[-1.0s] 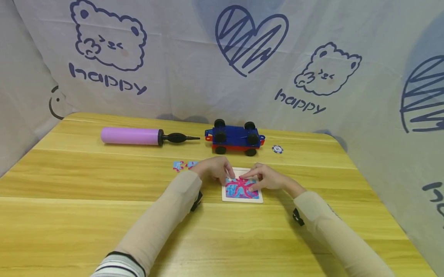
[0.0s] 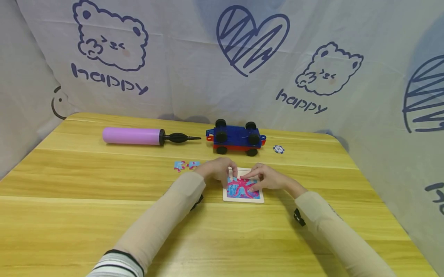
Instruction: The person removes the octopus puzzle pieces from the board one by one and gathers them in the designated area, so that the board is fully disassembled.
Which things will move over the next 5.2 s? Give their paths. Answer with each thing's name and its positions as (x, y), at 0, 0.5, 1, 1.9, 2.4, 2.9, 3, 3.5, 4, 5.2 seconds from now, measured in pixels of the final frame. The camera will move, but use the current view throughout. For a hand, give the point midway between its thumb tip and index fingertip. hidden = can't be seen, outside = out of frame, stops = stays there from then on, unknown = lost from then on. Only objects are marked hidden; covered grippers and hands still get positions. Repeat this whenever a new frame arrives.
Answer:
blue puzzle piece with pink tentacle: (232, 182) (232, 182) (232, 181) (232, 180) (232, 179) (226, 175) (224, 175) (210, 173) (193, 174) (178, 179)
left hand: (229, 181) (229, 180) (231, 181) (230, 178) (231, 172) (225, 167) (223, 167) (209, 167) (193, 166) (179, 172)

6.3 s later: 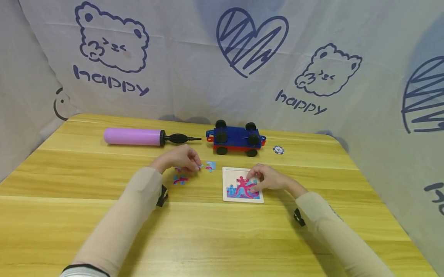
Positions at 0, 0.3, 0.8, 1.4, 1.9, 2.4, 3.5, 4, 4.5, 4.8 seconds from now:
left hand: (198, 167) (206, 167) (224, 167) (237, 173) (238, 177) (235, 177) (237, 173) stops

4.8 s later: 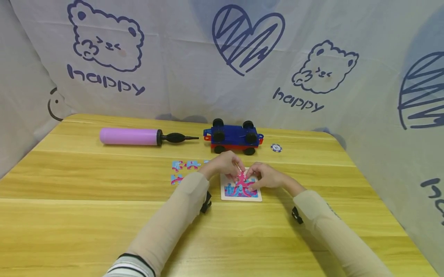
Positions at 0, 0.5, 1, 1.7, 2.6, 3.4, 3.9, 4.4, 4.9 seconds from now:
pink octopus-body puzzle piece: (241, 178) (235, 178) (224, 176) (203, 175) (192, 177) stops
left hand: (237, 173) (233, 169) (223, 167) (201, 166) (191, 169) (196, 166) (203, 166) (212, 169) (224, 172)

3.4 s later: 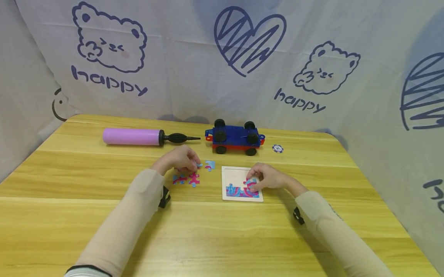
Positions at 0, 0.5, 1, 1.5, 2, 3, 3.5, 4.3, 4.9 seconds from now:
left hand: (197, 166) (204, 167) (213, 169) (225, 172) (237, 175) (243, 178) stops

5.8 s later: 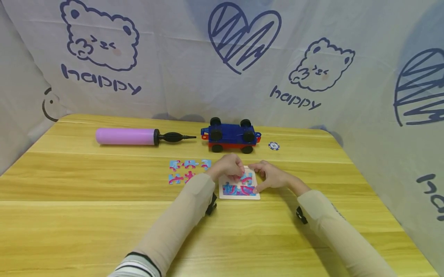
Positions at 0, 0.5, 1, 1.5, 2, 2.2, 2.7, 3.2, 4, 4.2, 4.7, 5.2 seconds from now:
blue puzzle piece with pink arc: (246, 178) (235, 176) (223, 172) (212, 171) (205, 175) (205, 177) (206, 180) (206, 180) (206, 180) (206, 180) hidden hidden
left hand: (239, 173) (231, 170) (219, 166) (209, 166) (202, 169) (202, 170) (202, 171) (210, 170) (223, 177) (224, 178) (224, 183) (224, 182)
right hand: (248, 176) (248, 176) (248, 176) (248, 176) (248, 176) (248, 176) (247, 177) (247, 177) (245, 184) stops

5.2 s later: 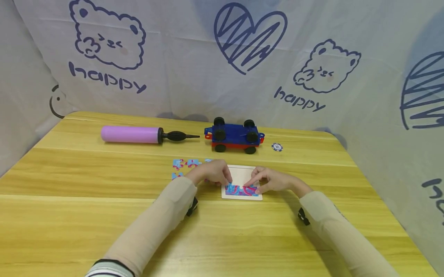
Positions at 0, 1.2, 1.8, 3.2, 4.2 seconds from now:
blue and purple corner puzzle piece: (231, 190) (231, 189) (232, 189) (211, 185) (182, 184)
left hand: (227, 182) (228, 180) (227, 180) (211, 175) (183, 174)

